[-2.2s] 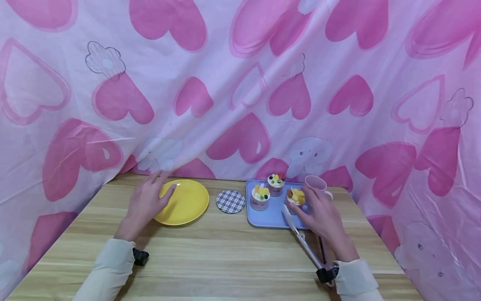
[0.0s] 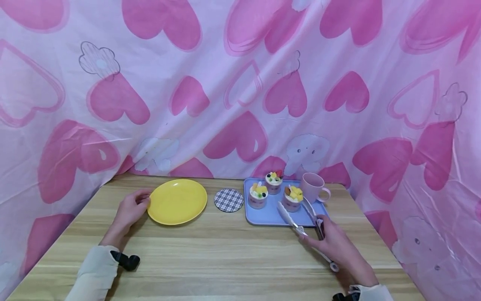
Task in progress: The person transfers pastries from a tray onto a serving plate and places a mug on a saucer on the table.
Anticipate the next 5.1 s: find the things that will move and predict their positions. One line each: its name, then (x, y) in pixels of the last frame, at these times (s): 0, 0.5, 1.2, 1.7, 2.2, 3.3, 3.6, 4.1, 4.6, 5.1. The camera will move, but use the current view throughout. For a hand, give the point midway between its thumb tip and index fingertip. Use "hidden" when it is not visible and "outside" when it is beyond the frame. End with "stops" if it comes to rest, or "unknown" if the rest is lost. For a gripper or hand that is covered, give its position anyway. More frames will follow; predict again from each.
metal tongs with white tips: (307, 230) (309, 226) (311, 224) (311, 222) (311, 222) (310, 218) (307, 211) (301, 204) (294, 203) (284, 199)
cupcake with yellow fruit and brown biscuit: (293, 198) (293, 198) (293, 198) (293, 198) (293, 198) (291, 193) (288, 186) (283, 178) (274, 176) (264, 174)
right hand: (310, 228) (313, 223) (316, 229) (318, 227) (318, 227) (315, 223) (313, 218) (308, 208) (298, 206) (288, 203)

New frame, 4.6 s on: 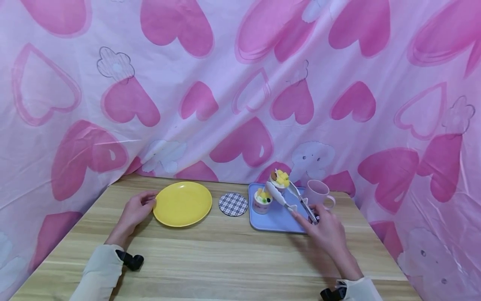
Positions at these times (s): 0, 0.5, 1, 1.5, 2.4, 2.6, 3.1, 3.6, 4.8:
metal tongs with white tips: (298, 208) (289, 205) (280, 203) (270, 206) (246, 214) (243, 215) (237, 214) (237, 212) (222, 206)
cupcake with yellow fruit and brown biscuit: (280, 181) (270, 179) (261, 179) (253, 188) (231, 200) (227, 201) (222, 200) (222, 198) (208, 193)
right hand: (303, 212) (293, 208) (285, 208) (273, 210) (252, 217) (248, 218) (242, 217) (241, 216) (226, 209)

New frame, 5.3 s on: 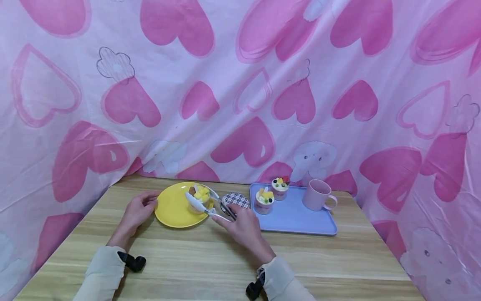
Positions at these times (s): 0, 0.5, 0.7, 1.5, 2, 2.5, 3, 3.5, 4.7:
metal tongs with white tips: (215, 210) (220, 216) (225, 220) (218, 215) (229, 217) (240, 223) (251, 220) (261, 214) (280, 211)
cupcake with yellow fruit and brown biscuit: (198, 198) (197, 199) (195, 199) (186, 194) stops
right hand: (218, 213) (225, 222) (231, 227) (222, 222) (234, 222) (244, 227) (256, 227) (266, 221) (283, 217)

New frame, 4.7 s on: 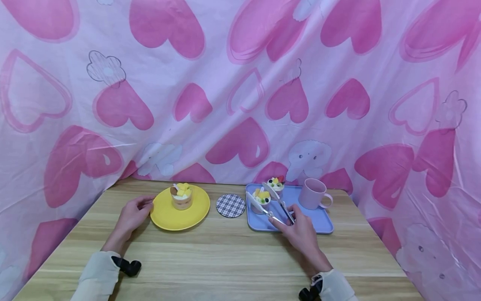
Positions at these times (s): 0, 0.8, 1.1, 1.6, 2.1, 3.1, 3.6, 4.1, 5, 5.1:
metal tongs with white tips: (275, 211) (273, 215) (273, 215) (270, 214) (264, 214) (247, 215) (237, 217) (227, 216) (216, 213) (216, 213)
cupcake with yellow fruit and blueberry: (261, 201) (261, 201) (261, 200) (259, 199) (253, 200) (235, 200) (225, 202) (215, 203) (205, 200) (205, 200)
right hand: (278, 217) (278, 221) (278, 221) (275, 220) (269, 221) (251, 222) (242, 223) (233, 222) (221, 220) (221, 220)

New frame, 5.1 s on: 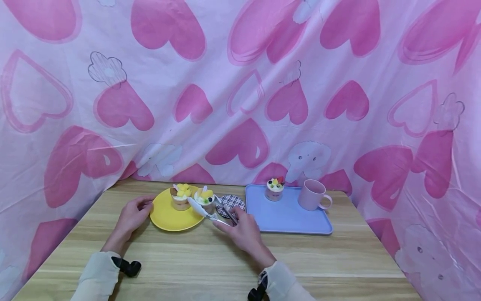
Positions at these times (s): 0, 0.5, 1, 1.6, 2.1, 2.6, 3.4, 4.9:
metal tongs with white tips: (216, 213) (212, 212) (212, 216) (220, 225) (218, 227) (216, 230) (232, 223) (271, 204)
cupcake with yellow fruit and blueberry: (204, 201) (201, 200) (196, 201) (193, 206) (187, 208) (180, 209) stops
right hand: (220, 220) (216, 219) (216, 223) (225, 232) (224, 234) (221, 237) (237, 230) (274, 209)

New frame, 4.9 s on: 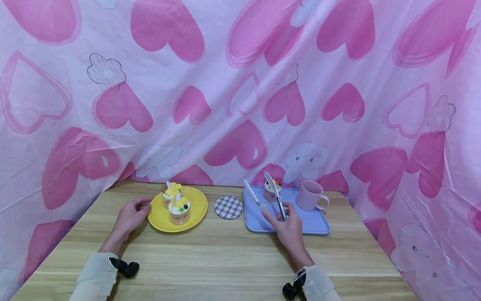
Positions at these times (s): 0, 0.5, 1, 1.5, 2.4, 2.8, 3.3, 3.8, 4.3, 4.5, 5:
metal tongs with white tips: (269, 204) (278, 201) (282, 201) (280, 204) (280, 205) (279, 205) (275, 206) (272, 207) stops
cupcake with strawberry and blueberries: (272, 190) (272, 190) (272, 190) (272, 190) (272, 190) (270, 190) (266, 190) (260, 190) stops
right hand: (272, 209) (281, 207) (285, 209) (284, 212) (284, 213) (283, 214) (280, 213) (275, 214) stops

